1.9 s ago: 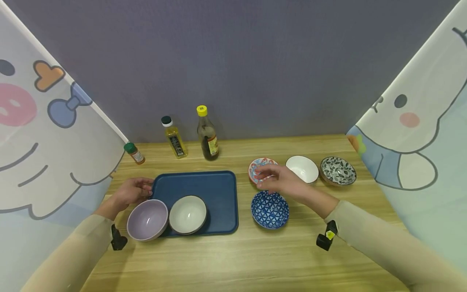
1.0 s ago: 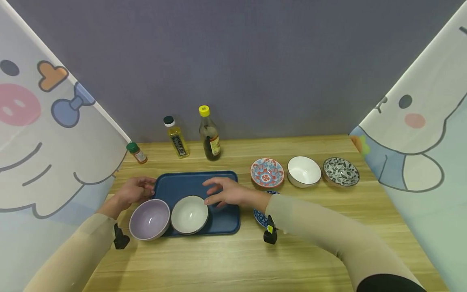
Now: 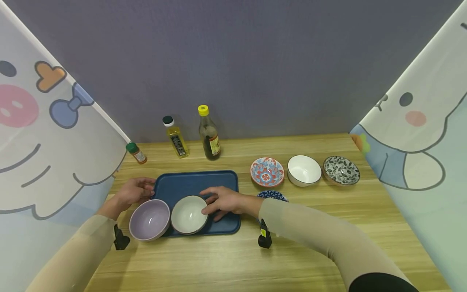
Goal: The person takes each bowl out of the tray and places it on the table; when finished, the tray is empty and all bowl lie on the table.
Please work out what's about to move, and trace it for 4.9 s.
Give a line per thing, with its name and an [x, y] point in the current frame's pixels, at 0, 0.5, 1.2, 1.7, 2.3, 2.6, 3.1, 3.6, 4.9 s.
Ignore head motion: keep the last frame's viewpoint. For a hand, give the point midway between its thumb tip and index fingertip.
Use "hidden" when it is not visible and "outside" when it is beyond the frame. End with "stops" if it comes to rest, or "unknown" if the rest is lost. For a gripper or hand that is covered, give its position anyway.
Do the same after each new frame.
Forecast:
off-white bowl with dark rim: [190, 215] [189, 215] [192, 218] [196, 214] [205, 205] [220, 198] [253, 192] [287, 188] [314, 205]
right hand: [198, 207] [197, 209] [199, 212] [205, 207] [218, 196] [234, 190] [269, 185] [305, 186] [333, 206]

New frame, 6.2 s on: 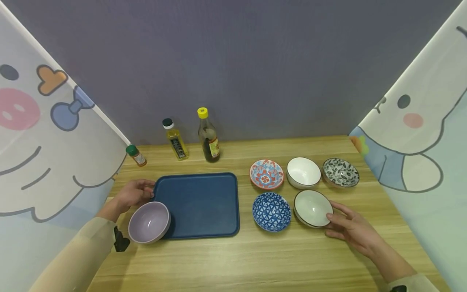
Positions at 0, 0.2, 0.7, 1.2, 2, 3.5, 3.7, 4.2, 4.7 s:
right hand: [333, 212] [335, 212] [335, 203] [324, 184] [234, 178] [161, 215] [160, 216] [157, 218] [156, 218]

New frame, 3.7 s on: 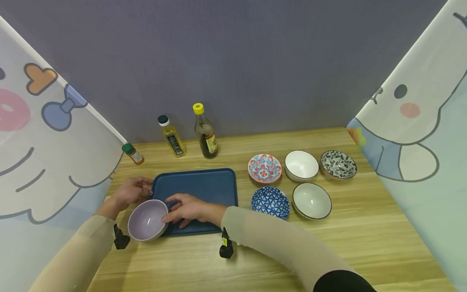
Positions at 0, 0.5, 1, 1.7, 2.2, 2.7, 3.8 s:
purple bowl: [148, 220] [148, 220] [148, 220] [152, 220] [162, 219] [174, 221] [228, 192]
right hand: [158, 214] [156, 216] [155, 217] [159, 218] [171, 216] [184, 216] [242, 185]

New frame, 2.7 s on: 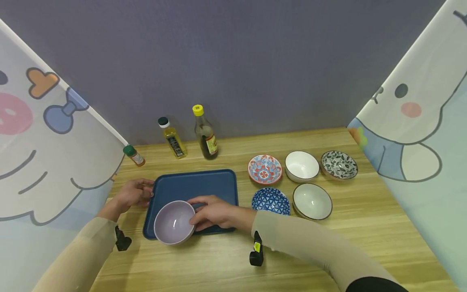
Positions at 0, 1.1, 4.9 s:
purple bowl: [174, 222] [228, 193] hidden
right hand: [184, 217] [242, 186] unknown

